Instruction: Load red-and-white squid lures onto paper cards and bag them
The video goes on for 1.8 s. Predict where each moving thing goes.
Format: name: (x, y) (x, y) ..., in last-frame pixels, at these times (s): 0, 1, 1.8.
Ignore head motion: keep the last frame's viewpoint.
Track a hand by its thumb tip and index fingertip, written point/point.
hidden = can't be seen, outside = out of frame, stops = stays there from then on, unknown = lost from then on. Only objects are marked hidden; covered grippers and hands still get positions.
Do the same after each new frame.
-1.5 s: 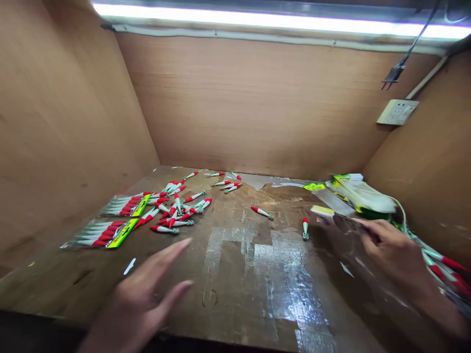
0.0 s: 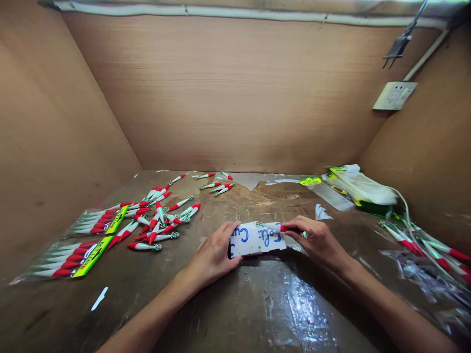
red-and-white squid lure: (304, 231) (305, 229) (271, 240)
right hand: (291, 233)/(284, 228) (311, 220)/(298, 218) (270, 249)/(264, 250)

